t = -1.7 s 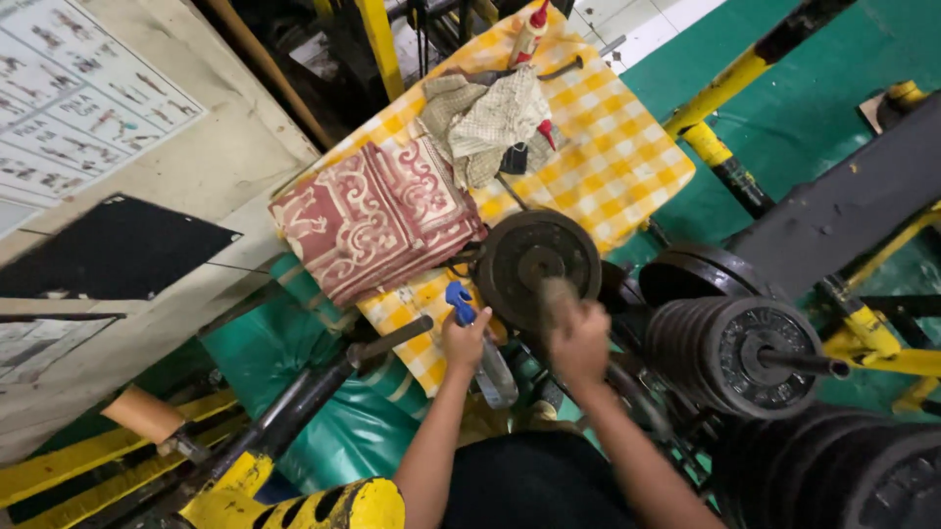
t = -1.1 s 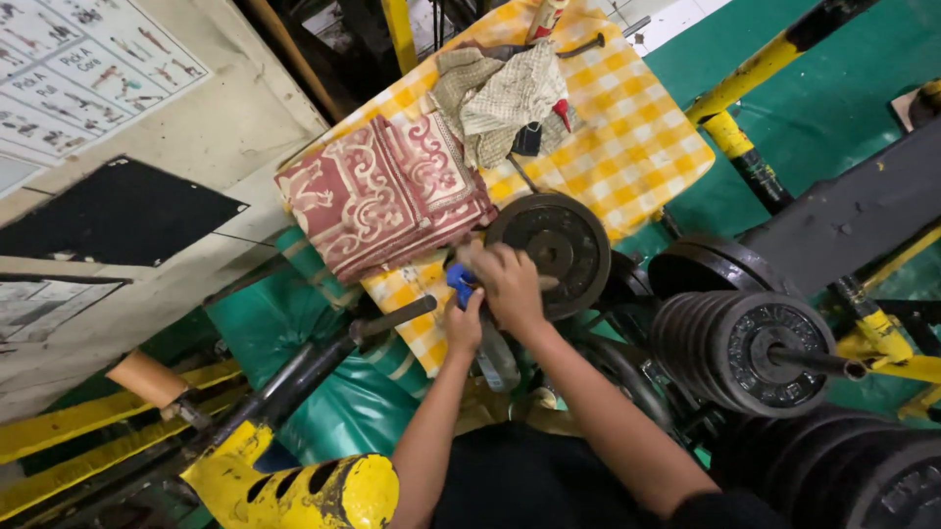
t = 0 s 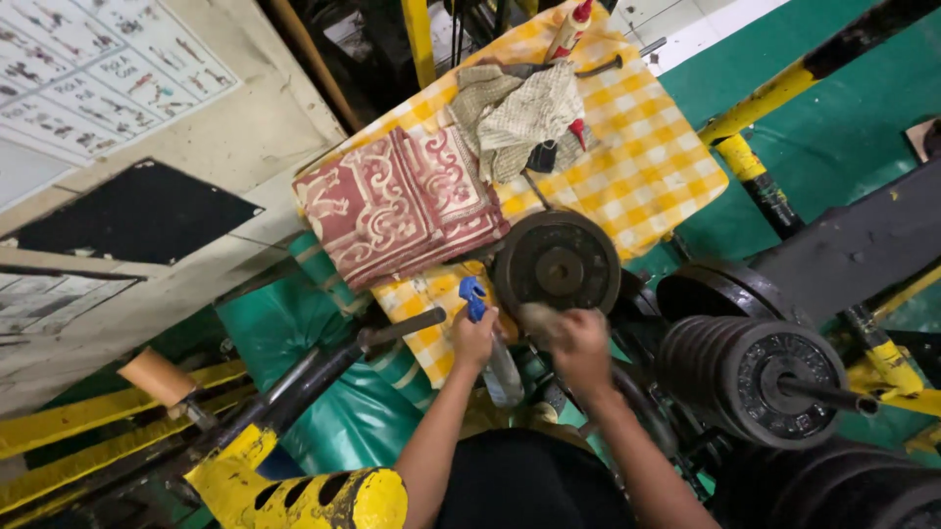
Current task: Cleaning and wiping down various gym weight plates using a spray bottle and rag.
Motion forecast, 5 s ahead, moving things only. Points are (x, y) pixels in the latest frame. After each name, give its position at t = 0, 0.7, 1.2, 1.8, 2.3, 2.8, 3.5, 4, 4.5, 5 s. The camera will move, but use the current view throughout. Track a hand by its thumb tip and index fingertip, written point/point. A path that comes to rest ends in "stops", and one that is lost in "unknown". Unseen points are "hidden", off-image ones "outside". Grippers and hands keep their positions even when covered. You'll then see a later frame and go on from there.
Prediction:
brownish-grey rag: (543, 323) (521, 328) (612, 246) (556, 331) (550, 251) (580, 305) (547, 313) (546, 228) (597, 239) (523, 285)
left hand: (494, 308)/(492, 312) (472, 301)/(488, 314) (474, 298)/(495, 315) stops
right hand: (556, 331)/(554, 316) (531, 343)/(524, 321) (593, 220)/(595, 212) (568, 321)/(563, 300) (549, 259)/(555, 228) (583, 311)/(575, 287) (548, 334)/(530, 314) (539, 239)/(533, 221) (597, 250)/(593, 222) (523, 299)/(513, 278)

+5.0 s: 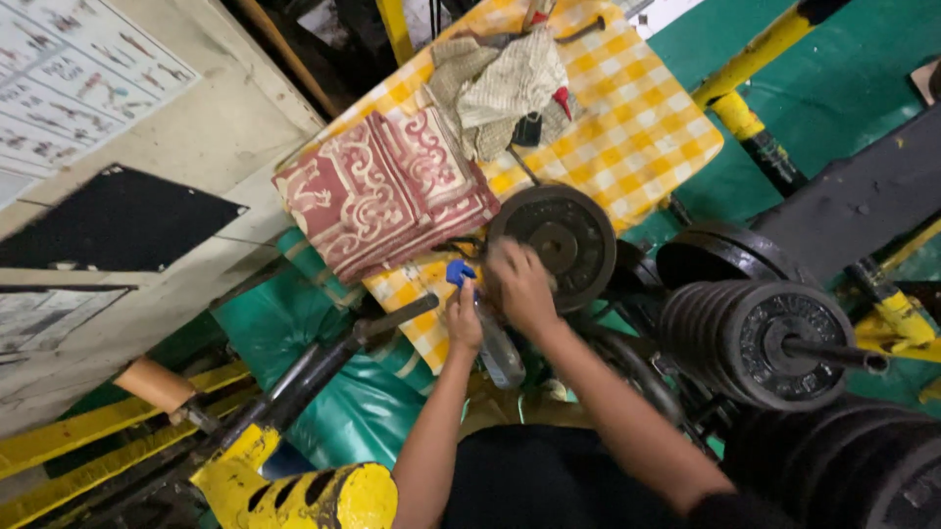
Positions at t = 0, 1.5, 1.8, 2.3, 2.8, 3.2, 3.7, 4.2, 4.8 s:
clear spray bottle with blue trigger: (491, 336) (493, 338) (492, 339) (505, 346) (512, 359) (506, 347) (507, 348) (477, 351) (485, 344)
brownish-grey rag: (504, 264) (581, 317) (587, 317) (578, 329) (582, 321) (601, 276) (599, 271) (551, 240) (524, 206)
black weight plate: (551, 247) (551, 247) (552, 250) (553, 270) (545, 275) (542, 272) (538, 273) (500, 250) (485, 237)
left hand: (465, 281)/(482, 291) (493, 289)/(489, 302) (495, 288)/(487, 295) (501, 291)/(493, 296) (494, 297)/(497, 300) (484, 285)/(492, 291) (486, 284)/(492, 298) (485, 288)/(460, 278) (472, 280)/(456, 286)
right hand: (506, 278)/(493, 258) (594, 292)/(603, 287) (595, 279)/(580, 280) (576, 310)/(567, 303) (578, 306)/(575, 297) (580, 284)/(611, 243) (573, 283)/(585, 238) (545, 241)/(544, 199) (509, 222)/(502, 170)

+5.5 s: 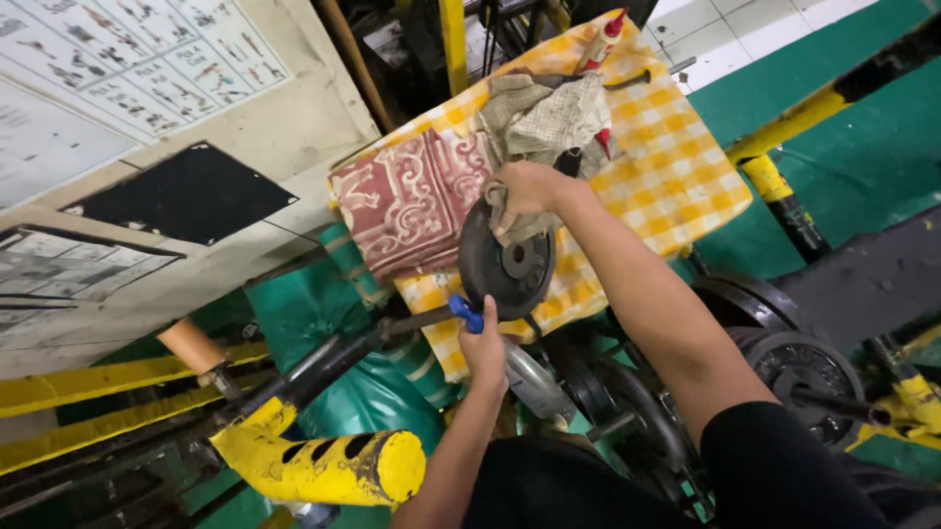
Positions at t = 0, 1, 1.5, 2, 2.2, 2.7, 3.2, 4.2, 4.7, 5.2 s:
clear spray bottle with blue trigger: (518, 366) (521, 368) (508, 364) (521, 370) (529, 363) (528, 326) (520, 355) (512, 363) (537, 343) (550, 294)
brownish-grey rag: (515, 217) (600, 229) (603, 284) (596, 255) (590, 253) (628, 288) (612, 266) (511, 274) (622, 271) (645, 267)
black weight plate: (509, 254) (557, 249) (554, 277) (568, 268) stops
left hand: (491, 299)/(495, 318) (520, 310)/(512, 320) (516, 309)/(492, 309) (528, 319)/(512, 304) (540, 304)/(535, 302) (529, 260)/(534, 266) (520, 284)/(525, 302) (505, 311)/(504, 312) (543, 282)/(546, 280) (568, 223)/(570, 247)
right hand: (506, 232)/(487, 194) (576, 223)/(595, 209) (584, 261)/(607, 259) (592, 231)/(625, 212) (581, 280)/(600, 246) (632, 301)/(660, 277) (614, 275)/(631, 263) (522, 294)/(512, 268) (629, 278)/(653, 245) (637, 274)/(660, 264)

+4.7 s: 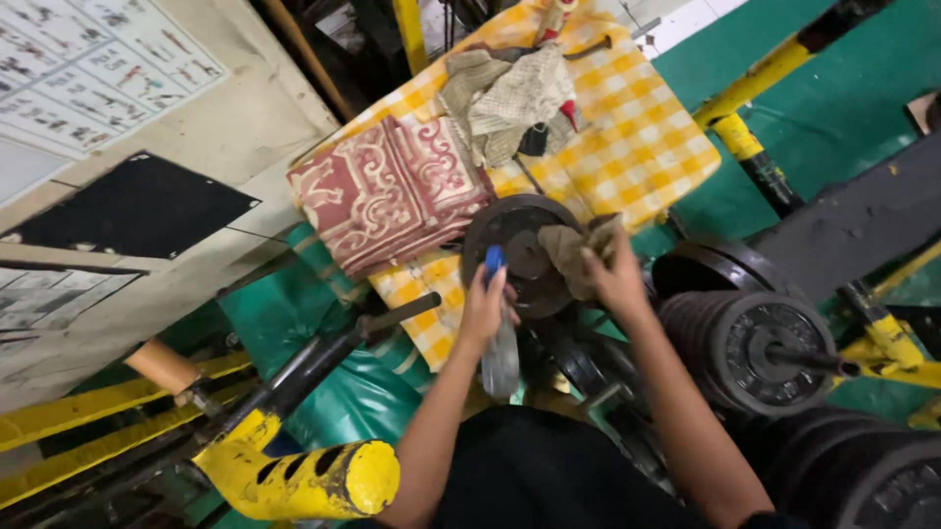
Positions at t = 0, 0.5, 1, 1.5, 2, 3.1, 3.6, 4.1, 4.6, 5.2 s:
clear spray bottle with blue trigger: (498, 335) (507, 285) (482, 341) (476, 348) stops
brownish-grey rag: (578, 254) (599, 248) (526, 212) (480, 229) (501, 300) (528, 216) (555, 261) (473, 226) (553, 309) (477, 232)
left hand: (498, 273)/(503, 270) (518, 211)/(524, 235) (479, 280)/(480, 290) (491, 304)/(471, 288) (486, 305)/(472, 294) (480, 306)/(472, 299) (481, 306)/(473, 300) (480, 305)/(471, 300) (482, 302)/(474, 301) (464, 295)/(472, 301)
right hand: (586, 260)/(607, 225) (591, 256)/(614, 244) (534, 228)/(536, 206) (495, 237)/(490, 219) (513, 313)/(518, 298) (528, 230)/(533, 213) (556, 258)/(566, 246) (480, 232)/(462, 216) (562, 311)/(565, 290) (481, 236)/(478, 214)

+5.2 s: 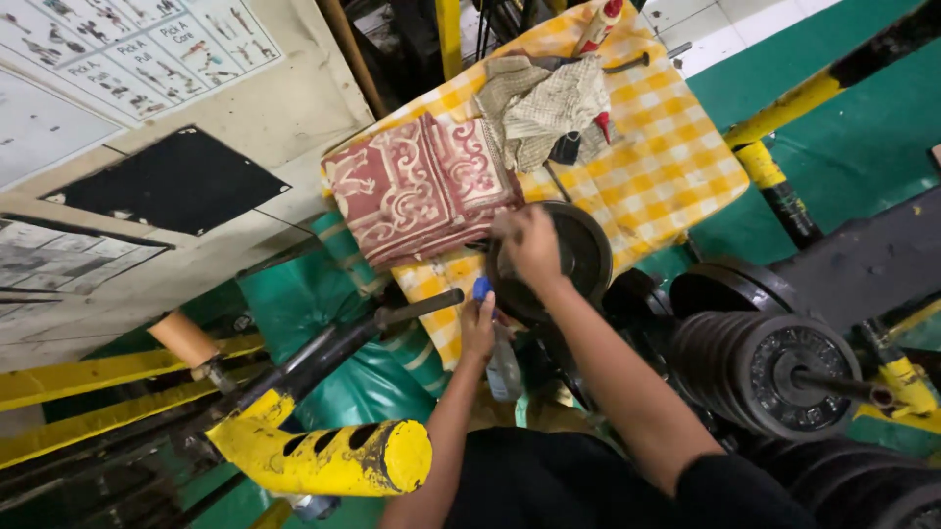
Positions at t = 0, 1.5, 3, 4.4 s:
clear spray bottle with blue trigger: (498, 350) (500, 345) (540, 357) (505, 355)
brownish-grey rag: (509, 232) (527, 242) (592, 358) (559, 296)
left hand: (490, 293)/(496, 300) (494, 293)/(496, 303) (576, 296)/(573, 298) (517, 307)/(505, 304)
right hand: (512, 236)/(511, 215) (528, 240)/(526, 227) (601, 355)/(611, 340) (568, 300)/(577, 286)

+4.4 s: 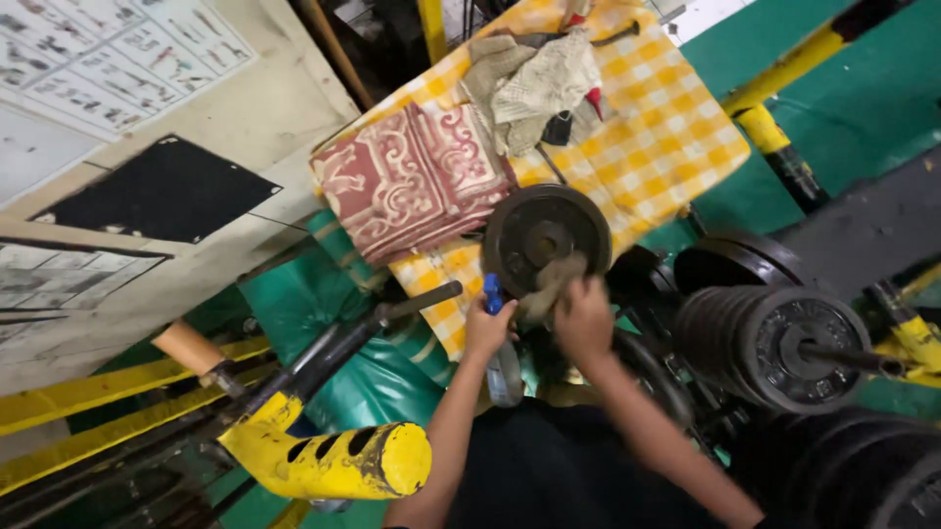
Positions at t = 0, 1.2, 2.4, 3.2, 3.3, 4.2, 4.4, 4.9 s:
brownish-grey rag: (553, 289) (510, 225) (574, 234) (585, 211) (560, 190) (572, 221) (512, 239) (545, 207)
left hand: (513, 301)/(501, 299) (503, 309)/(496, 300) (507, 312)/(499, 307) stops
right hand: (562, 293)/(570, 279) (505, 239)/(516, 218) (567, 243)/(571, 230) (577, 219)/(581, 202) (547, 196)/(552, 181) (565, 226)/(571, 210) (511, 254)/(512, 237) (542, 218)/(541, 202)

